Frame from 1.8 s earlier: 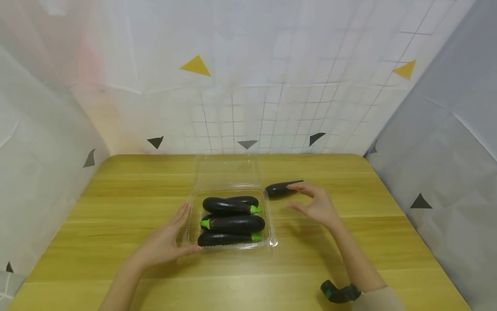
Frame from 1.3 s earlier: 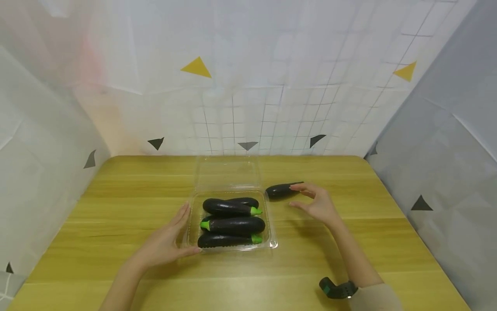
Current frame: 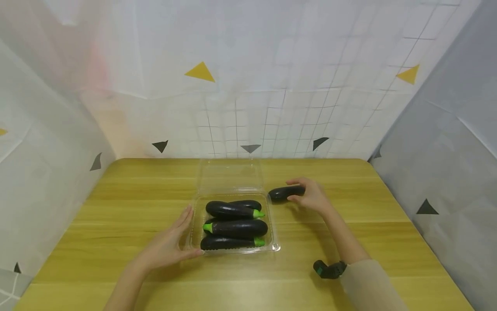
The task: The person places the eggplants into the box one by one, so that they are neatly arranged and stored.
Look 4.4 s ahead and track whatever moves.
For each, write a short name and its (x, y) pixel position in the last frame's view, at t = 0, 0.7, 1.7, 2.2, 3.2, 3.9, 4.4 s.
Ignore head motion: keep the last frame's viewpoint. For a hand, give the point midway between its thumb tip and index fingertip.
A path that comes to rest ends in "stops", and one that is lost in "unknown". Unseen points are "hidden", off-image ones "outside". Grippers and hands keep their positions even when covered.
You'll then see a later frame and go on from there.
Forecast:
dark purple eggplant: (288, 194) (288, 196) (291, 205) (294, 192) (276, 186) (263, 187) (258, 189)
right hand: (292, 191) (291, 197) (293, 205) (299, 194) (280, 188) (267, 188) (262, 191)

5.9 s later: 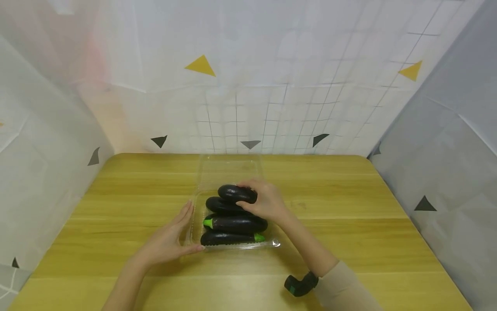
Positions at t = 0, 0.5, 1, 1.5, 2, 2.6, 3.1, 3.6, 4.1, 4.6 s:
dark purple eggplant: (240, 194) (239, 193) (237, 191) (232, 191) (232, 192) (232, 194) (229, 203) stops
right hand: (242, 195) (241, 194) (238, 192) (235, 190) (236, 190) (238, 189) (235, 196) (224, 219) (229, 215) (237, 210)

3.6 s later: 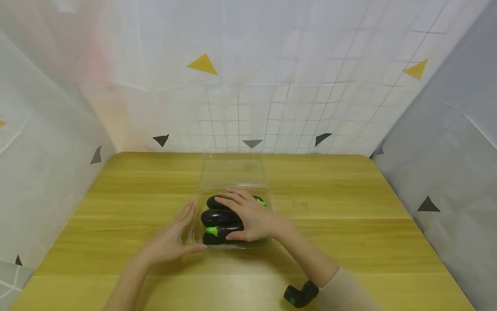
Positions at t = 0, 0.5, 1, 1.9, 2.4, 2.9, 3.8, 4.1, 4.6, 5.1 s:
right hand: (226, 219) (231, 215) (239, 210) (255, 201) (262, 197) (264, 198) (268, 199) (270, 195) (272, 196) (274, 192)

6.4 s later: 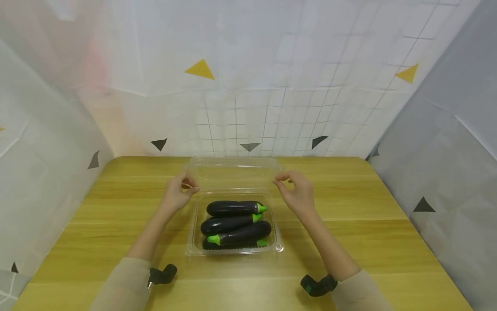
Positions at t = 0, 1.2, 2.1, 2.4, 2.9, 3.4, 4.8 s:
left hand: (202, 188) (194, 178) (194, 178) (193, 176) (192, 178) (193, 185) (189, 233)
right hand: (281, 181) (283, 178) (287, 174) (287, 175) (288, 175) (288, 182) (283, 235)

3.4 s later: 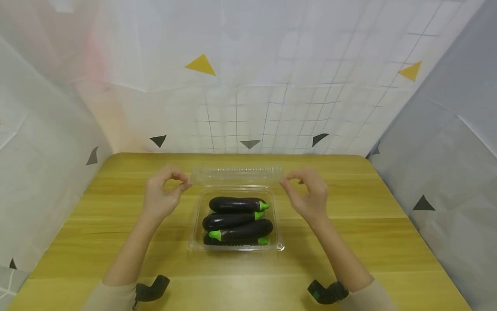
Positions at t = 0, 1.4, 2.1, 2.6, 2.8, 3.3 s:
left hand: (193, 183) (189, 231) (191, 242) (196, 245) (196, 244) (196, 240)
right hand: (289, 180) (284, 233) (283, 244) stops

